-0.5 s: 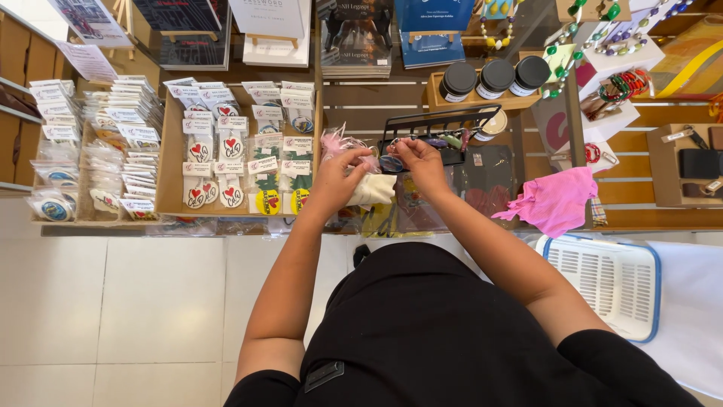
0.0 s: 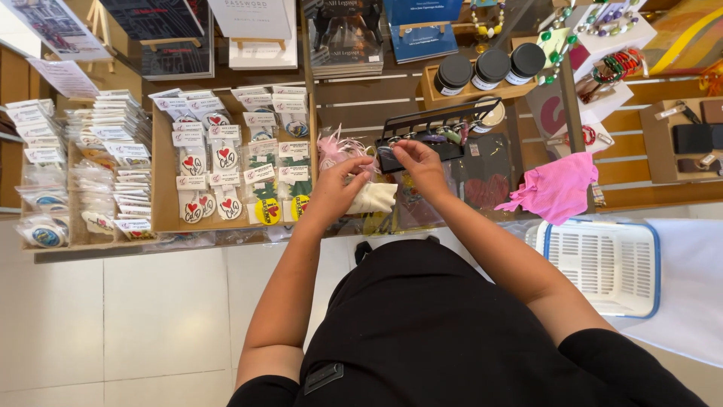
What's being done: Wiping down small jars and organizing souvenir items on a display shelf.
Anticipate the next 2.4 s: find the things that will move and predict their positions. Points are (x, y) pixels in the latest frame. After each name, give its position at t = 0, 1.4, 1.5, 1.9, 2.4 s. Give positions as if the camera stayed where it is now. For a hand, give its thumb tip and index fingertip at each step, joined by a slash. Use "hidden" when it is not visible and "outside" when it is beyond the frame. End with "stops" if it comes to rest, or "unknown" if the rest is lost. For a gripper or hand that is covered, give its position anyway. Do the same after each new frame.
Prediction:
cream wiping cloth: (374, 198) (424, 205) (432, 200) (470, 213) (436, 206)
small silver-gray bracelet: (385, 147) (410, 141) stops
left hand: (369, 177)/(375, 163) (403, 178)/(413, 181) (413, 181)/(423, 186) (470, 206)/(457, 197) (435, 202)/(424, 192)
right hand: (394, 149)/(396, 142) (447, 157)/(445, 148) (455, 156)/(454, 142) (457, 160)/(453, 150) (433, 139)/(425, 130)

